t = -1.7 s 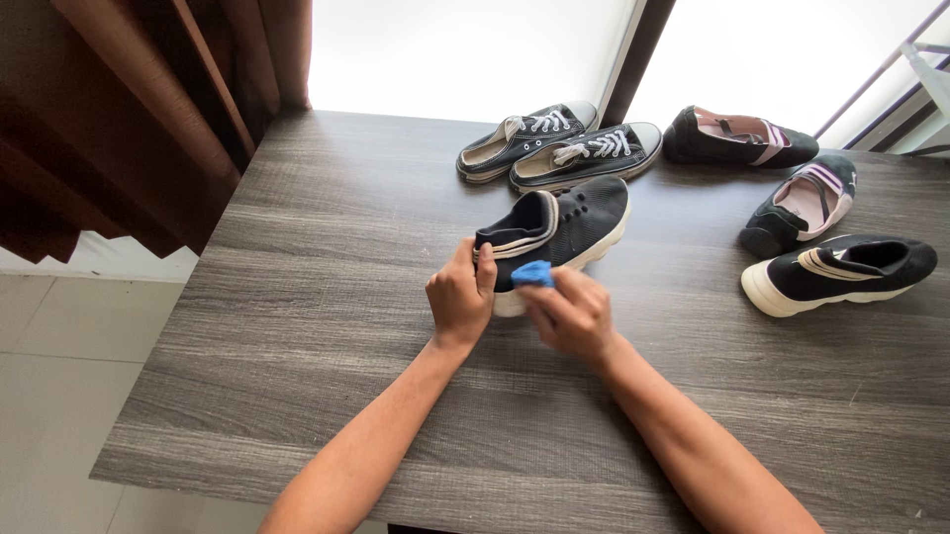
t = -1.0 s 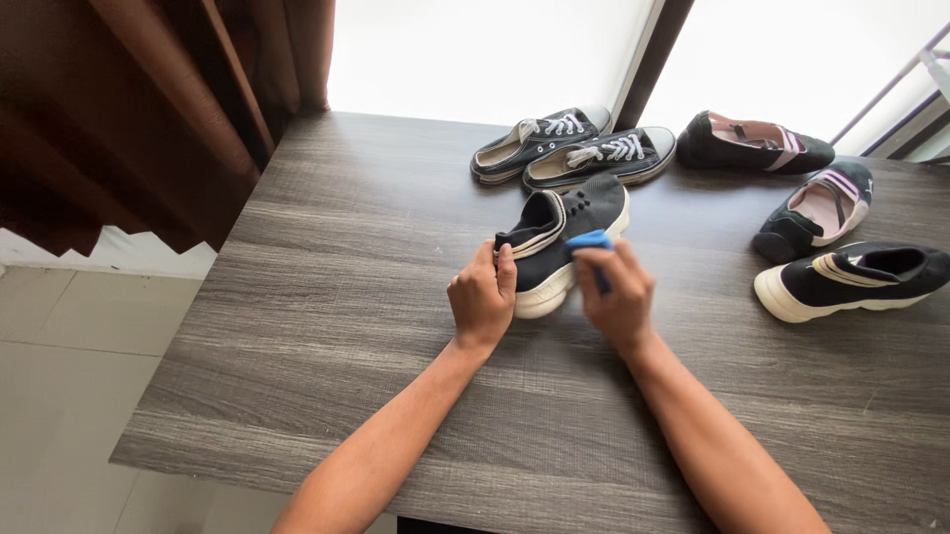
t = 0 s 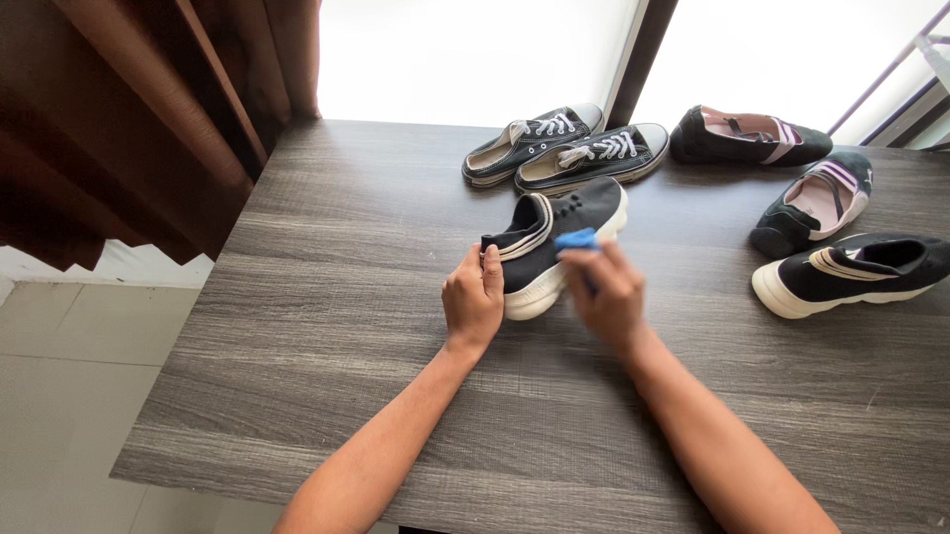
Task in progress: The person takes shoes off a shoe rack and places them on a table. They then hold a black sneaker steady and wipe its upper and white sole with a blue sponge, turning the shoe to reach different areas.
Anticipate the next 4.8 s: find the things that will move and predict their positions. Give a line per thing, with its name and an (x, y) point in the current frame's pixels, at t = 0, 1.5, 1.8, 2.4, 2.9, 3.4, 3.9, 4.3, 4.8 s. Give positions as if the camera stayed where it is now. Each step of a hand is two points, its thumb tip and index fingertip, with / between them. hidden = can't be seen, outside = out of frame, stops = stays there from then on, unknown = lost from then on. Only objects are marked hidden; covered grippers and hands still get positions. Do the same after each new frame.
blue sponge: (577, 245) (614, 233) (640, 225) (532, 281) (531, 284) (550, 272) (580, 251) (621, 233) (578, 251)
left hand: (493, 242)/(497, 255) (507, 251)/(501, 242) (515, 268)/(503, 258) (506, 251)/(503, 240) (493, 246)/(490, 245) (498, 248)/(495, 251) (483, 242)/(484, 249) stops
right hand: (568, 260)/(567, 253) (592, 244)/(593, 238) (615, 223)/(618, 219) (520, 296)/(520, 288) (533, 293)/(534, 289) (550, 286)/(548, 288) (566, 262)/(571, 262) (604, 224)/(608, 222) (562, 260)/(568, 259)

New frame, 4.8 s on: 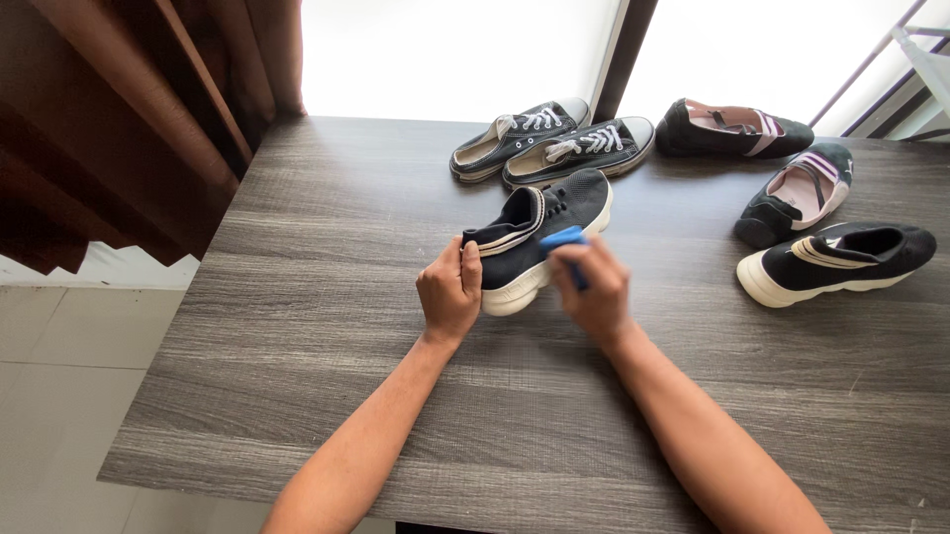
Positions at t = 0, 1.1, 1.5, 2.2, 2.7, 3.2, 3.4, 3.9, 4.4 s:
black sneaker with chunky white sole: (536, 234) (547, 244) (537, 249) (537, 245) (533, 264) (537, 275) (538, 274) (529, 273) (550, 261)
blue sponge: (566, 245) (519, 277) (592, 233) (625, 230) (592, 233) (566, 247) (620, 230) (639, 230) (678, 233)
left hand: (473, 234)/(476, 245) (488, 239)/(485, 242) (502, 237)/(493, 229) (574, 242)/(528, 210) (545, 260)/(531, 241) (545, 272)/(538, 259) (544, 274)/(540, 259) (532, 270)/(531, 255) (538, 246)/(563, 249)
right hand: (550, 254)/(557, 252) (513, 290)/(514, 284) (573, 226)/(578, 220) (608, 208)/(610, 207) (572, 233)/(578, 231) (558, 258)/(561, 253) (606, 237)/(611, 235) (619, 227)/(623, 223) (663, 209)/(664, 210)

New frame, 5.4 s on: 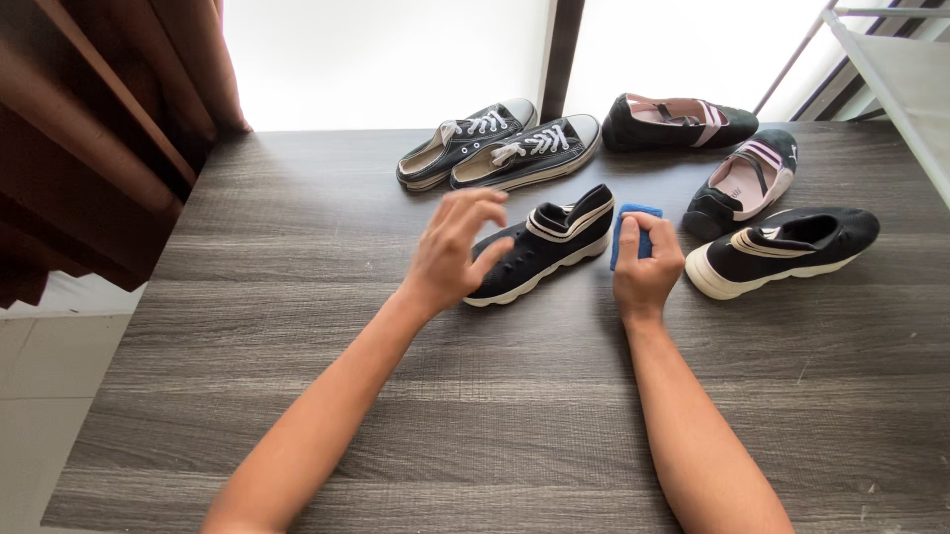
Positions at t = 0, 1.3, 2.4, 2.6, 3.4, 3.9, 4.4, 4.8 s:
black sneaker with chunky white sole: (545, 246) (539, 232) (519, 232) (518, 224) (511, 220) (509, 219) (525, 236) (533, 238)
blue sponge: (635, 228) (543, 258) (544, 251) (509, 270) (570, 235) (544, 238) (517, 265) (505, 269)
left hand: (517, 240)/(506, 220) (497, 300)/(483, 261) (503, 302)/(473, 264) (488, 288)/(471, 261) (481, 277)/(463, 259) (474, 283)/(460, 267) (468, 296)/(454, 255) (498, 308)/(480, 265)
right hand: (629, 210)/(627, 212) (528, 269)/(528, 261) (531, 259)/(532, 254) (501, 284)/(500, 277) (547, 242)/(547, 237) (531, 245)/(533, 240) (502, 280)/(499, 268) (497, 284)/(496, 273)

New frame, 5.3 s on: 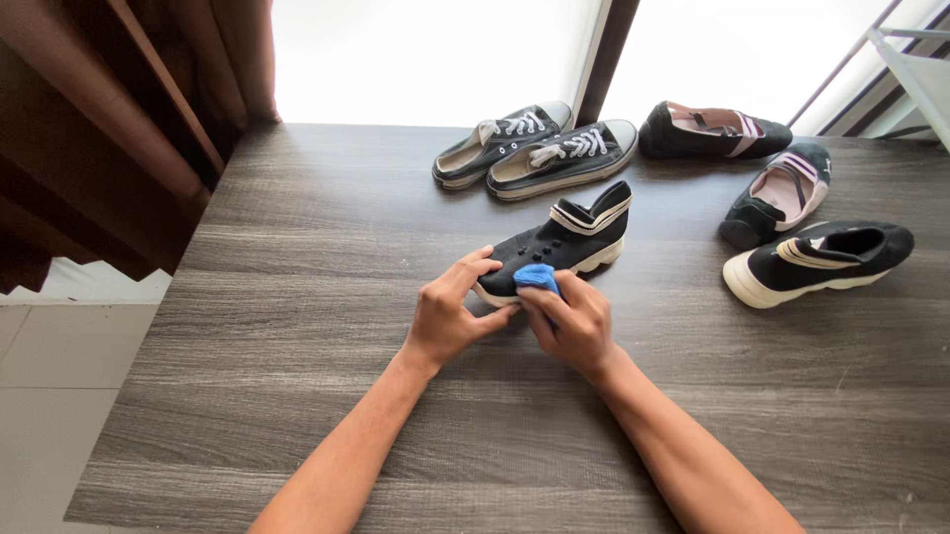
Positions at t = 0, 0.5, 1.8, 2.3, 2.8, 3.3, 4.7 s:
black sneaker with chunky white sole: (558, 246) (554, 243) (551, 239) (553, 237) (549, 240) (549, 239) (545, 230)
blue sponge: (537, 280) (555, 267) (548, 266) (573, 253) (591, 244) (628, 228) (570, 257)
right hand: (538, 291)/(538, 285) (551, 288)/(549, 282) (539, 281)/(541, 275) (564, 272)/(564, 267) (581, 255)/(581, 254) (614, 230)/(616, 226) (552, 266)/(556, 262)

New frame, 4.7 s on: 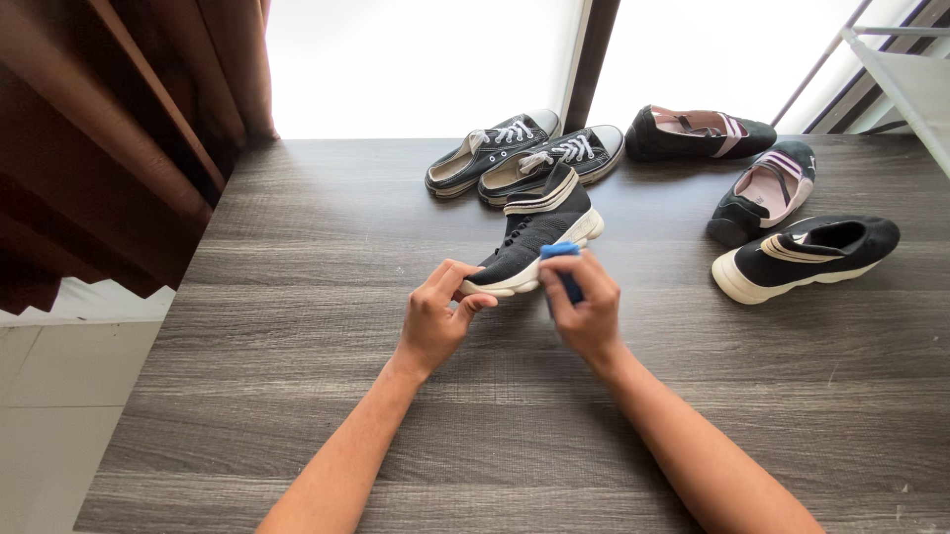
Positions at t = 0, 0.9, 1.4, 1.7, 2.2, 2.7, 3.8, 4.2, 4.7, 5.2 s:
black sneaker with chunky white sole: (536, 234) (537, 248) (536, 242) (547, 239) (543, 239) (544, 231) (530, 243) (528, 252) (528, 254) (542, 265)
blue sponge: (561, 260) (570, 243) (572, 246) (524, 275) (532, 261) (527, 258) (601, 234) (616, 235) (613, 247) (569, 266)
left hand: (497, 300)/(483, 276) (500, 304)/(495, 279) (501, 309)/(500, 283) (497, 307)/(502, 288) (499, 308)/(499, 291) (500, 291)/(481, 272) (487, 302)/(477, 279) (507, 305)/(480, 266) (563, 226)/(539, 228) (535, 225)/(532, 244)
right hand: (544, 269)/(548, 265) (559, 253)/(560, 247) (557, 252)/(558, 245) (518, 291)/(519, 287) (527, 278)/(526, 272) (520, 280)/(521, 275) (590, 224)/(594, 224) (611, 214)/(612, 216) (603, 237)/(604, 238) (558, 272)/(563, 268)

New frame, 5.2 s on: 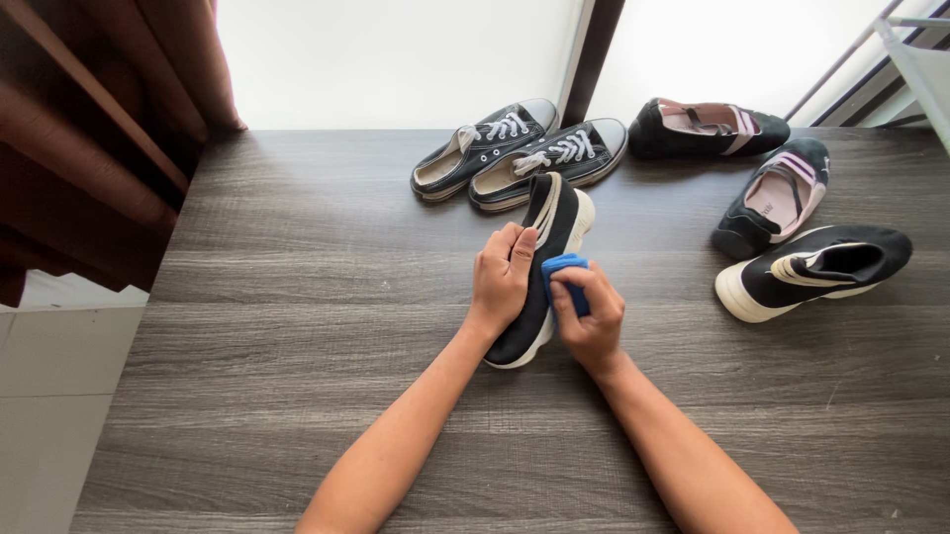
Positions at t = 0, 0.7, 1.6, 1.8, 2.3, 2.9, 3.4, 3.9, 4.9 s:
black sneaker with chunky white sole: (537, 271) (544, 280) (537, 275) (544, 283) (527, 273) (533, 275) (539, 281) (545, 292) (543, 296)
blue sponge: (566, 276) (582, 234) (564, 253) (619, 197) (600, 207) (591, 235) (570, 254) (578, 254) (605, 218)
left hand: (530, 230)/(526, 247) (546, 245)/(539, 265) (526, 239)/(527, 263) (540, 249)/(535, 272) (505, 230)/(533, 245) (514, 232)/(523, 262) (529, 245)/(532, 263) (544, 256)/(541, 275) (553, 282)/(566, 257)
right hand: (554, 282)/(559, 278) (572, 234)/(576, 234) (550, 261)/(553, 258) (603, 196)/(608, 198) (583, 207)/(587, 210) (578, 234)/(581, 236) (554, 257)/(560, 257) (568, 255)/(571, 255) (593, 224)/(597, 223)

